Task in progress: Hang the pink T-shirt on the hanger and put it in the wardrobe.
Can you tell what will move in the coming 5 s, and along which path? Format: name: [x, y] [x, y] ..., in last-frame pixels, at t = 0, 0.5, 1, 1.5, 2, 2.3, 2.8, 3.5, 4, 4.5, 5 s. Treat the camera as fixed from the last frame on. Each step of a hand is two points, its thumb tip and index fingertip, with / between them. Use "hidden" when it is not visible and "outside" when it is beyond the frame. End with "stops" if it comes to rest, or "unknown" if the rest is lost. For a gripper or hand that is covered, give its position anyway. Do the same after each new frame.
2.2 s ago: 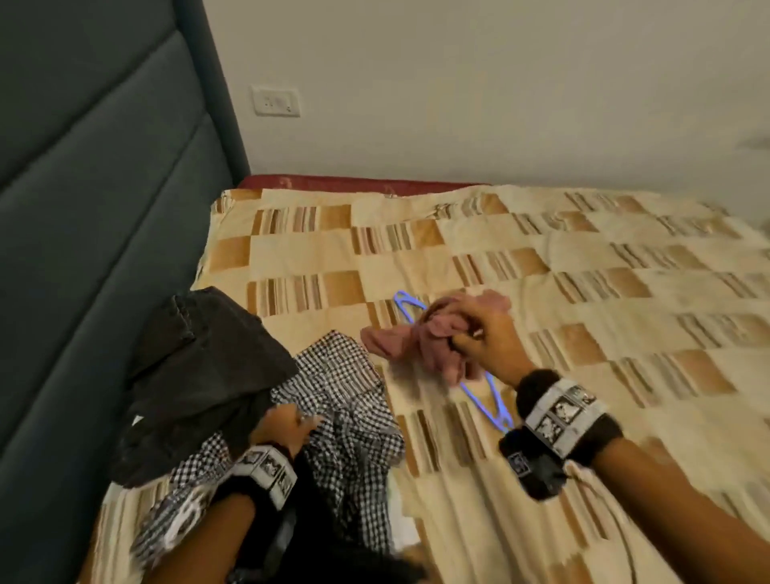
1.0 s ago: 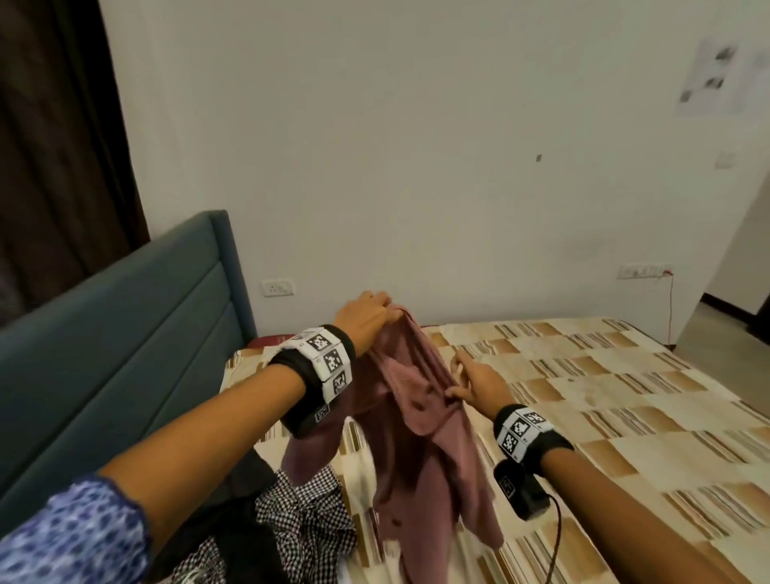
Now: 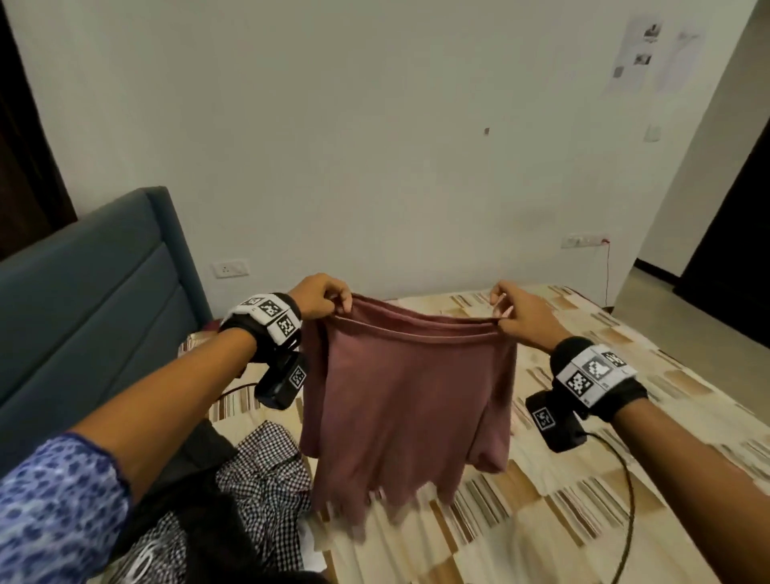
pink T-shirt: [405, 407] [402, 520] [393, 571] [390, 579] [389, 564] outside outside outside outside outside outside
blue plastic hanger: [371, 435] [371, 435] [364, 419] [355, 433] [440, 423] [452, 505] outside [373, 569] [346, 487] [322, 505] [338, 517]
left hand: [328, 311]/[348, 315] [326, 498]/[337, 513] [327, 572]/[320, 531] [325, 576]/[320, 530] [337, 551]/[330, 535] [306, 555]/[313, 538] [298, 559]/[305, 529] [323, 583]/[316, 583] [286, 539]/[294, 518] [254, 539]/[267, 538] [273, 555]/[286, 539]
right hand: [504, 324]/[495, 310] [453, 538]/[455, 543] [389, 465]/[385, 460] [388, 461]/[390, 452] [417, 522]/[424, 507] outside outside outside outside outside outside

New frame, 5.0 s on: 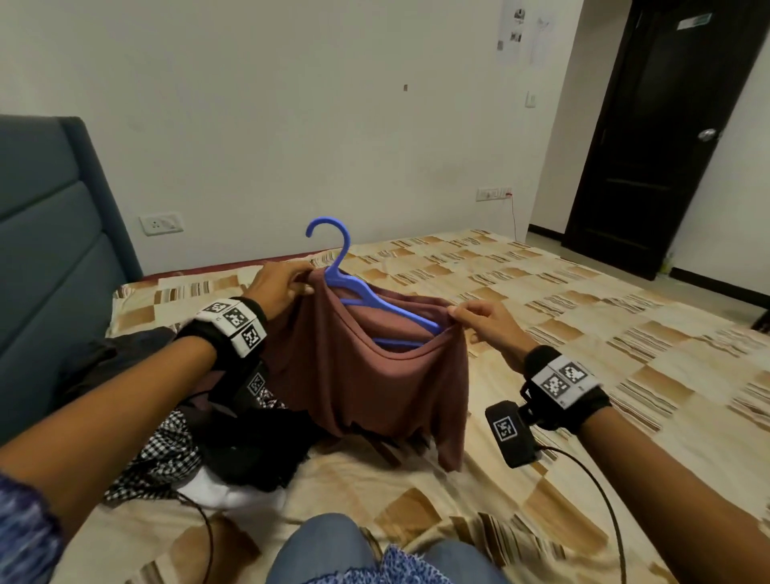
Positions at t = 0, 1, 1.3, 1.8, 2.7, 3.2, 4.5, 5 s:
pink T-shirt: [367, 373] [373, 381] [386, 378] [408, 379] [395, 297] [475, 264] [468, 394] [467, 389]
blue plastic hanger: [349, 299] [427, 304] [424, 291] [410, 291] [412, 158] [501, 8] [487, 308] [485, 320]
left hand: [307, 290]/[315, 280] [278, 296]/[284, 293] [320, 306]/[320, 304] [359, 264]/[358, 270] [312, 183]/[311, 184] [318, 79]/[312, 72] [451, 348]/[441, 326] [449, 358]/[437, 333]
right hand: [451, 307]/[446, 320] [480, 246]/[464, 258] [458, 226]/[447, 241] [429, 220]/[417, 235] [513, 198]/[515, 200] [674, 39]/[674, 28] [529, 328]/[534, 331] [551, 336]/[556, 342]

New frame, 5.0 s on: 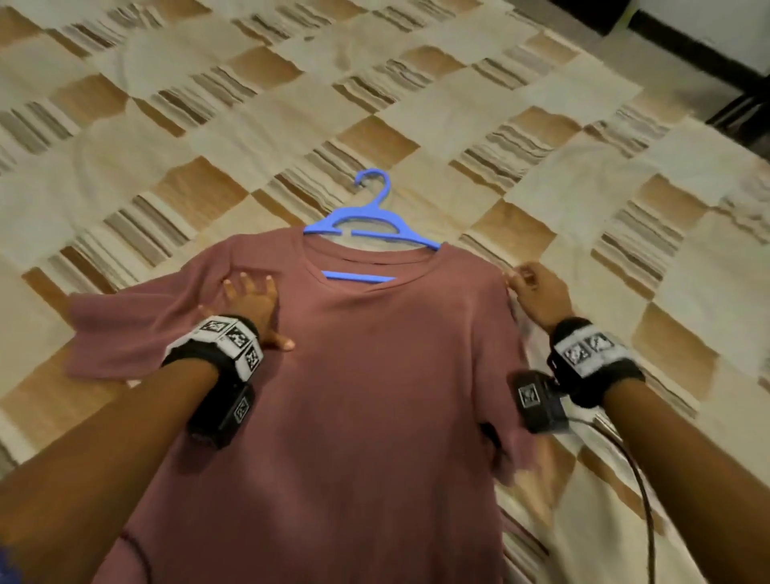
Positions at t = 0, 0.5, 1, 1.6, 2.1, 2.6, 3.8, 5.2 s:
pink T-shirt: [337, 409] [315, 405] [328, 404] [341, 404] [362, 415] [367, 405] [351, 423] [351, 423]
left hand: [294, 348]/[267, 277] [427, 382]/[444, 329] [464, 390]/[456, 334] [503, 400]/[509, 319] [515, 412]/[543, 375] [514, 413]/[528, 368] [474, 381]/[499, 300] [163, 412]/[172, 400]
right hand: [503, 275]/[509, 279] [507, 359]/[506, 365] [651, 398]/[653, 393] [619, 404]/[628, 395] [653, 369]/[672, 349] [656, 345]/[615, 364] [568, 390]/[574, 347] [259, 387]/[292, 333]

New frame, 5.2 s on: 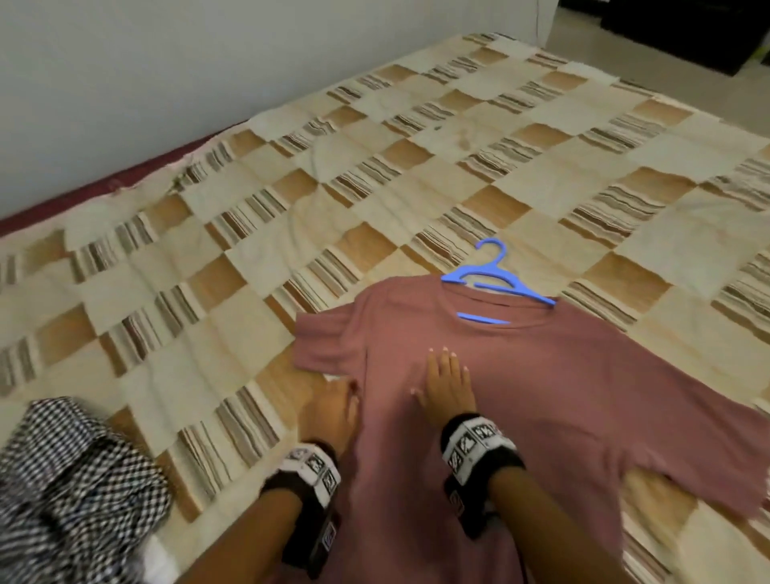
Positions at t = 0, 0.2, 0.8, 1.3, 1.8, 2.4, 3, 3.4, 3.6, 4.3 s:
pink T-shirt: [481, 446] [461, 427] [447, 402] [461, 404] [450, 402] [451, 457] [451, 457] [451, 457] [450, 472] [451, 466]
left hand: [357, 394]/[355, 390] [290, 329]/[272, 332] [279, 301]/[280, 297] [287, 296]/[282, 291] [274, 282]/[262, 273] [337, 416]/[329, 374] [322, 442]/[310, 392] [301, 565]/[276, 512] [290, 565]/[282, 554] outside/[245, 578]
right hand: [411, 389]/[433, 352] [374, 357]/[397, 311] [373, 375]/[388, 304] [371, 375]/[385, 305] [335, 336]/[356, 284] [356, 405]/[383, 367] [571, 475]/[608, 444] outside/[516, 513] outside outside

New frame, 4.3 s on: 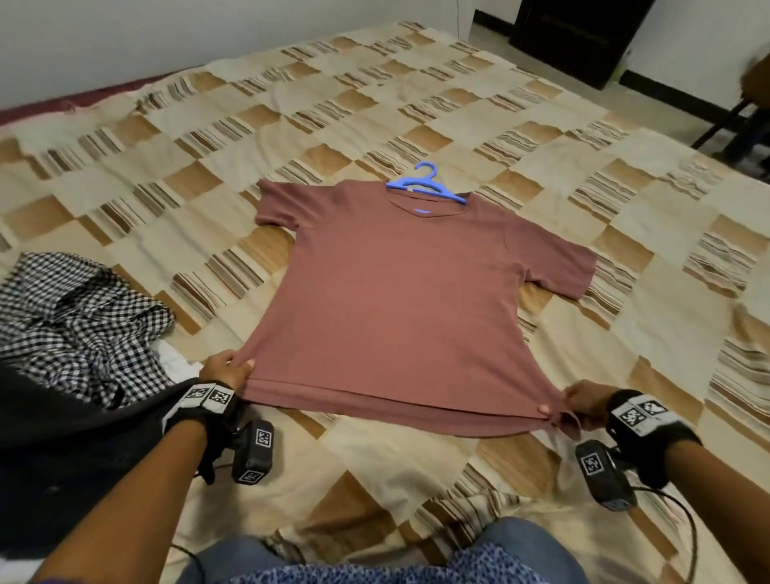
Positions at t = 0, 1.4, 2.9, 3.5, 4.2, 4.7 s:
pink T-shirt: [399, 301] [397, 309] [397, 309] [386, 288] [406, 265] [406, 265]
left hand: [252, 363]/[246, 364] [381, 372]/[349, 338] [362, 274]/[352, 218] [494, 264]/[492, 241] [510, 294]/[504, 249] [512, 279]/[502, 246]
right hand: [551, 416]/[563, 425] [468, 356]/[491, 330] [442, 251]/[448, 233] [566, 267]/[575, 281] [523, 256]/[528, 240] [560, 263]/[578, 236]

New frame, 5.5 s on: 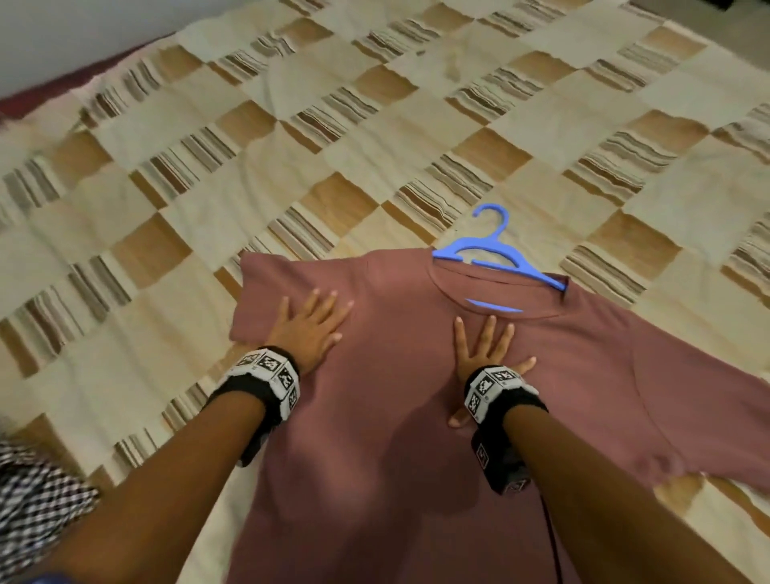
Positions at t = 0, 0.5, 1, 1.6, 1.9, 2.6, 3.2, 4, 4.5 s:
pink T-shirt: [457, 434] [457, 434] [481, 407] [505, 458] [740, 534] hidden hidden hidden hidden
blue plastic hanger: [493, 255] [493, 255] [483, 255] [507, 279] [640, 251] hidden hidden hidden hidden
left hand: [336, 322]/[338, 287] [381, 377]/[337, 319] [404, 417]/[339, 343] [401, 412]/[349, 339] [508, 277]/[462, 201] unknown
right hand: [448, 425]/[462, 319] [446, 422]/[462, 316] [544, 286]/[558, 270] [569, 341]/[608, 343] outside unknown

